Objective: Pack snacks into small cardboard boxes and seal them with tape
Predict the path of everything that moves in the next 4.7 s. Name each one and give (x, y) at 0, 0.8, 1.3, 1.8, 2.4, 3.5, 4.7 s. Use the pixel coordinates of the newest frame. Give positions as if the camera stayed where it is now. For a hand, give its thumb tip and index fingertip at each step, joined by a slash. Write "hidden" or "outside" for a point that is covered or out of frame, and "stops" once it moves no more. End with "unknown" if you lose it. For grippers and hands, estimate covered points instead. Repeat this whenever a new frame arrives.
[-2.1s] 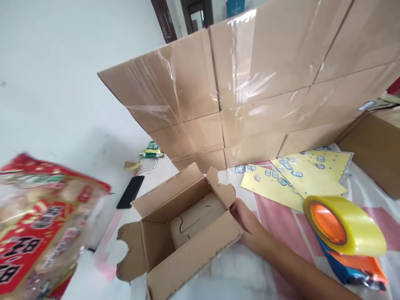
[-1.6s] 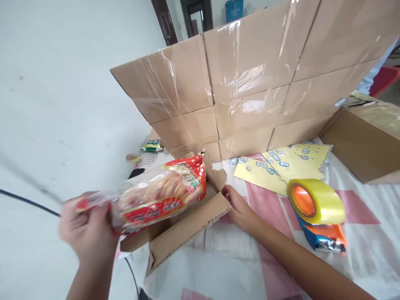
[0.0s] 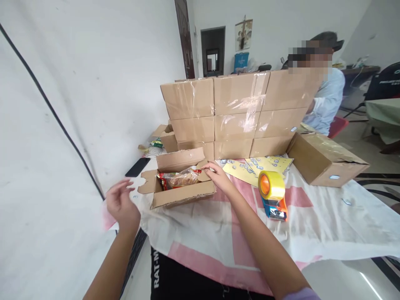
small cardboard box: (183, 180) (189, 184) (189, 183) (196, 185) stops
tape dispenser with yellow roll: (273, 193) (273, 193) (273, 193) (273, 193) (258, 200) (257, 202) (251, 205)
left hand: (142, 185)/(139, 175) (173, 174)/(164, 160) (195, 188)/(196, 174) (205, 187)/(200, 173) (204, 188)/(201, 172) (206, 182)/(199, 170) (243, 210)/(243, 211)
right hand: (207, 171)/(201, 170) (208, 174)/(203, 168) (207, 179)/(200, 175) (277, 175)/(286, 168) (258, 189)/(255, 195) (261, 192)/(252, 194) (260, 198)/(257, 210)

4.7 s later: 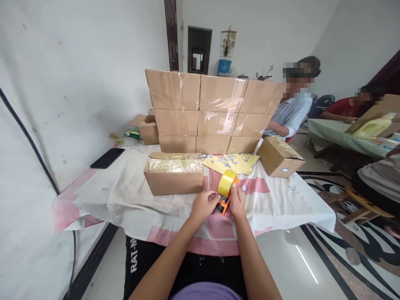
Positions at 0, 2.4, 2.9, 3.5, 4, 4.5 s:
tape dispenser with yellow roll: (226, 191) (236, 211) (258, 203) (232, 182) stops
strip of clear tape: hidden (214, 252) (162, 234) (168, 191) (172, 207) (183, 151)
left hand: (219, 195)/(218, 197) (216, 253)/(214, 259) (155, 230)/(153, 234) (166, 196)/(165, 206) (165, 201)/(165, 200) (176, 169)/(175, 154)
right hand: (233, 184)/(230, 195) (251, 200)/(242, 214) (285, 189)/(260, 192) (243, 172)/(255, 166) (192, 211)/(183, 215) (182, 147)/(188, 152)

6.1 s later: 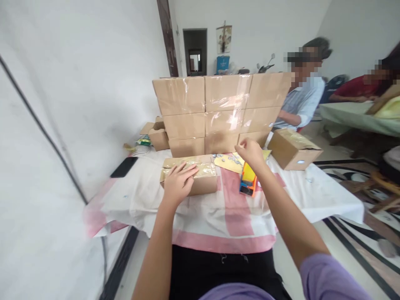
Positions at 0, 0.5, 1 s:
right hand: (236, 147)/(239, 145) (244, 174)/(257, 164) unknown

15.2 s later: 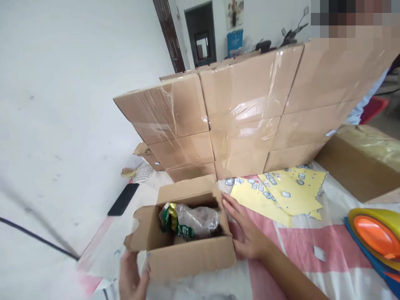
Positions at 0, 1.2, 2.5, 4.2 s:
small cardboard box: (186, 231) (191, 218) (187, 222) (189, 241)
left hand: (146, 254)/(136, 237) (160, 226)/(149, 220) (194, 225)/(198, 222) outside
right hand: (226, 239)/(219, 209) (228, 222)/(219, 203) unknown

